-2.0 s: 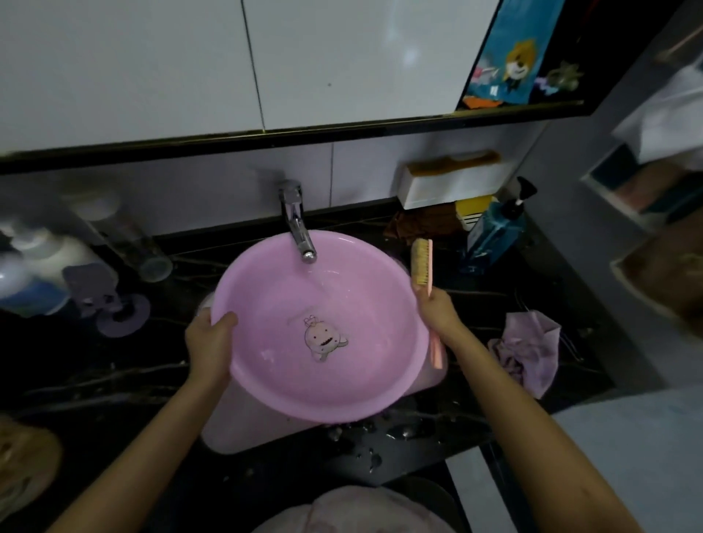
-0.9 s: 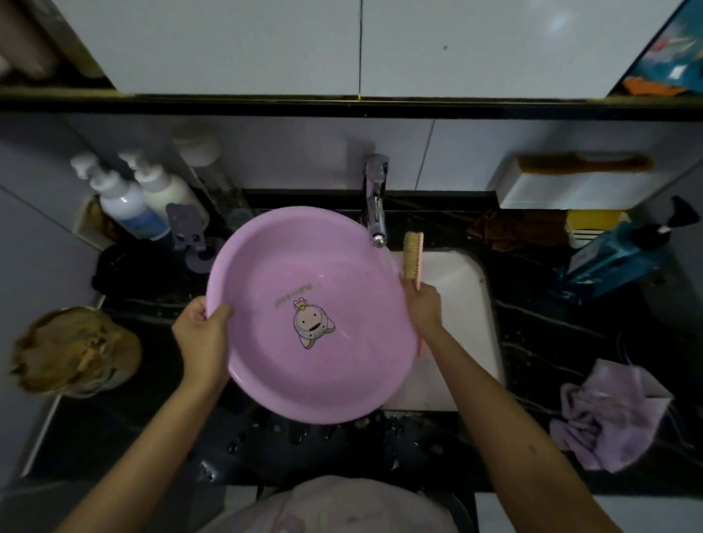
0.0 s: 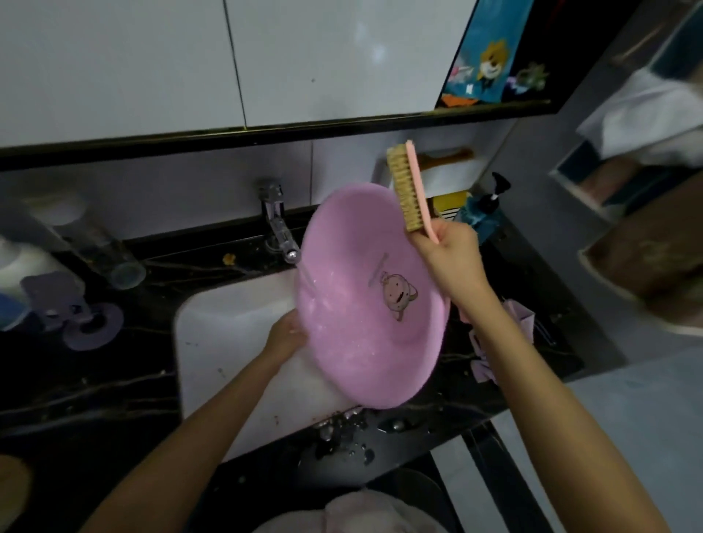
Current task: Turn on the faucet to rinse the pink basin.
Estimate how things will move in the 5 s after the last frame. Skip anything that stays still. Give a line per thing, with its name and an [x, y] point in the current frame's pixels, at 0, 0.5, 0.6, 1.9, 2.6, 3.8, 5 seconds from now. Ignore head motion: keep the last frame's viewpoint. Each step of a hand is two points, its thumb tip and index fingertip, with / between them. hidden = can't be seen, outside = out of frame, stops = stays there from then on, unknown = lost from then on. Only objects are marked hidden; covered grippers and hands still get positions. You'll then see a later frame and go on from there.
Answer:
pink plastic basin: [372, 297] [364, 269] [362, 277] [344, 381] [316, 346] [315, 357] [314, 357]
peach-handled scrub brush: [423, 220] [406, 252] [403, 265] [428, 445] [388, 298] [329, 294] [333, 298]
left hand: [310, 339]/[303, 316] [303, 309]/[312, 302] [298, 312]/[309, 304] [232, 442]/[246, 417] [233, 382]/[242, 378] [258, 345]/[231, 350] [263, 346]/[239, 346]
right hand: [408, 226]/[425, 251] [395, 255]/[411, 262] [395, 266]/[411, 272] [441, 441]/[437, 441] [377, 297]/[375, 280] [329, 291]/[329, 300] [328, 296]/[328, 301]

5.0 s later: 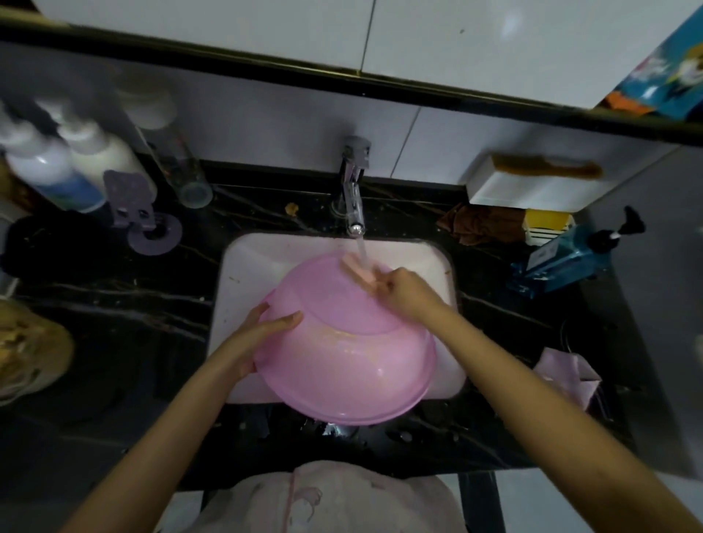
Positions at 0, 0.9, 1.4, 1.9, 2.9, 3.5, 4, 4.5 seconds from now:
peach-handled scrub brush: [382, 286] [352, 314] [400, 329] [352, 364] [340, 284] [374, 274] [388, 288] [455, 322]
left hand: [300, 312]/[276, 300] [301, 317]/[277, 305] [300, 315]/[282, 303] [293, 318]/[273, 305] [300, 319]/[280, 310] [298, 316]/[281, 308] [298, 315]/[277, 309] [280, 285]/[285, 307]
right hand: [379, 282]/[376, 286] [360, 311]/[344, 305] [401, 328]/[386, 322] [352, 365]/[340, 334] [348, 285]/[330, 274] [379, 276]/[374, 279] [391, 289]/[382, 275] [436, 321]/[441, 308]

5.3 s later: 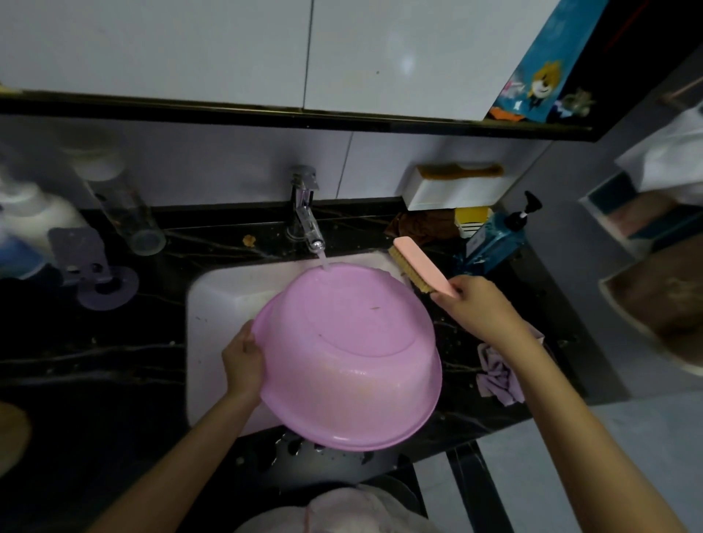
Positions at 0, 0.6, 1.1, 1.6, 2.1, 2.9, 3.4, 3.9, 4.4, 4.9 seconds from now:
pink plastic basin: [347, 354] [382, 338] [393, 342] [392, 342] [387, 342] [389, 342] [390, 340] [388, 339] [389, 342] [386, 337]
peach-handled scrub brush: [444, 288] [434, 288] [390, 286] [390, 289] [393, 288] [396, 269] [394, 268] [395, 268] [391, 265] [392, 262]
left hand: [249, 342]/[256, 321] [282, 347]/[283, 325] [305, 351]/[307, 344] [334, 269]/[347, 276] [335, 269]/[344, 270] [334, 270]/[345, 261] [338, 278]/[341, 265] [344, 275]/[335, 257] [302, 323]/[288, 311] [307, 296]/[320, 286]
right hand: [434, 291]/[440, 289] [428, 289]/[437, 285] [389, 292]/[390, 270] [389, 287]/[390, 262] [397, 292]/[397, 271] [391, 269]/[401, 252] [389, 270]/[399, 251] [391, 267]/[401, 248] [393, 266]/[398, 246] [397, 267]/[396, 246]

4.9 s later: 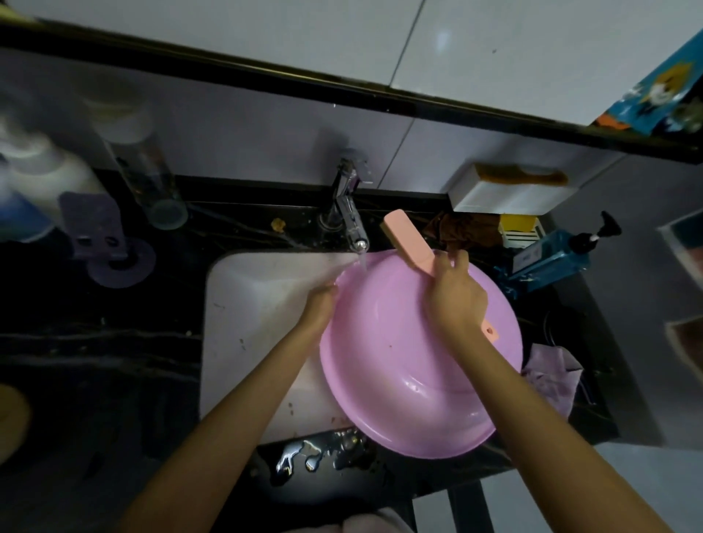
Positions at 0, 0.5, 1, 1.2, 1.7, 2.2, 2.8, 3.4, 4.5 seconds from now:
peach-handled scrub brush: [437, 271] [433, 272] [430, 272] [426, 270] [420, 265] [431, 270] [424, 270] [425, 272] [443, 280]
left hand: [337, 296]/[351, 285] [367, 271]/[372, 261] [368, 268]/[372, 261] [357, 269]/[364, 270] [325, 346]/[339, 328] [337, 288]/[350, 276] [376, 277]/[368, 261] [342, 282]/[349, 281] [330, 313]/[349, 301]
right hand: [443, 278]/[444, 254] [435, 278]/[441, 252] [429, 277]/[438, 252] [427, 272]/[435, 249] [426, 271]/[428, 245] [436, 275]/[431, 247] [427, 275]/[424, 246] [430, 277]/[428, 250] [453, 285]/[452, 254]

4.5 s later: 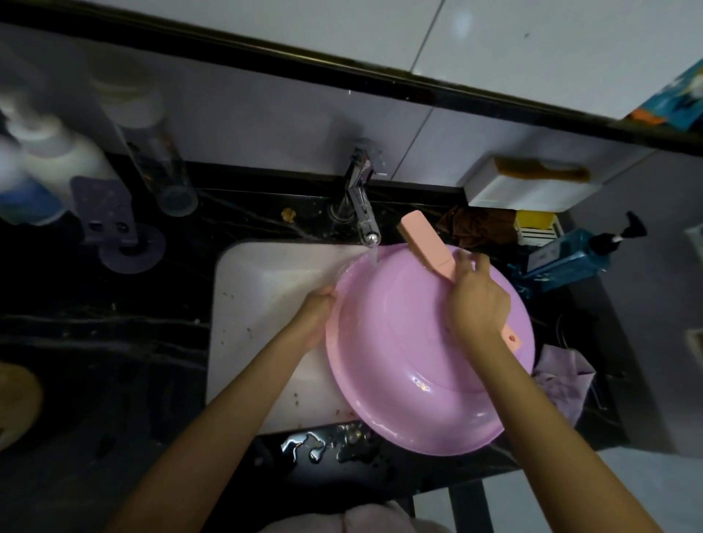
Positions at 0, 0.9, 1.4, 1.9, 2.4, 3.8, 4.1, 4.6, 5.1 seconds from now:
left hand: [339, 307]/[359, 295] [378, 269]/[375, 255] [334, 317]/[342, 300] [342, 292]/[354, 289] [385, 252]/[384, 259] [373, 257]/[382, 266] [368, 250]/[372, 256] [315, 331]/[309, 327] [334, 290]/[348, 297]
right hand: [467, 284]/[467, 251] [452, 280]/[456, 245] [456, 275]/[459, 245] [462, 282]/[460, 249] [449, 278]/[447, 248] [452, 283]/[451, 251] [451, 280]/[451, 250] [452, 281]/[452, 251] [460, 289]/[456, 256]

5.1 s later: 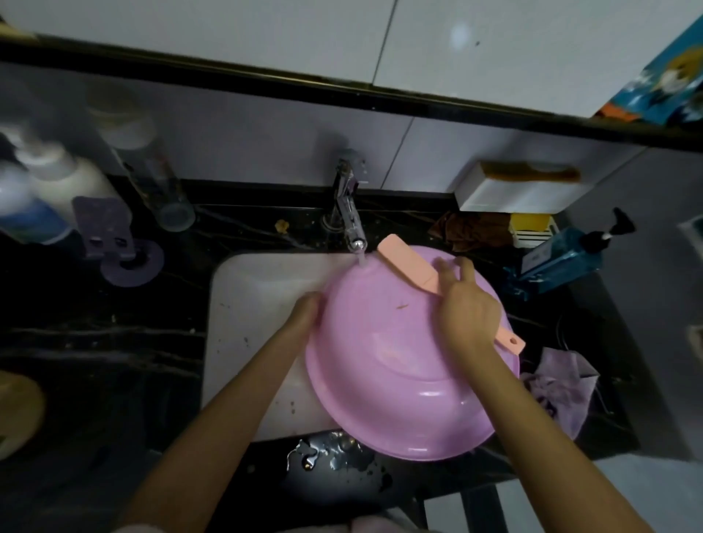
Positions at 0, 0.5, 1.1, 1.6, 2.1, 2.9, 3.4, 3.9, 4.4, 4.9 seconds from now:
peach-handled scrub brush: [446, 290] [436, 287] [430, 283] [437, 282] [444, 293] [434, 290] [436, 290] [436, 289] [456, 299] [437, 290]
left hand: [328, 297]/[341, 303] [363, 257]/[372, 263] [333, 281]/[347, 287] [334, 285]/[346, 280] [316, 345]/[327, 314] [361, 259]/[372, 263] [352, 272]/[365, 273] [340, 289]/[351, 283] [321, 325]/[339, 310] [374, 258]/[380, 263]
right hand: [449, 290]/[444, 258] [443, 287]/[441, 258] [437, 280]/[440, 253] [442, 285]/[445, 257] [459, 289]/[466, 272] [439, 289]/[441, 256] [442, 290]/[443, 257] [441, 288]/[442, 258] [466, 300]/[468, 284] [442, 286]/[443, 256]

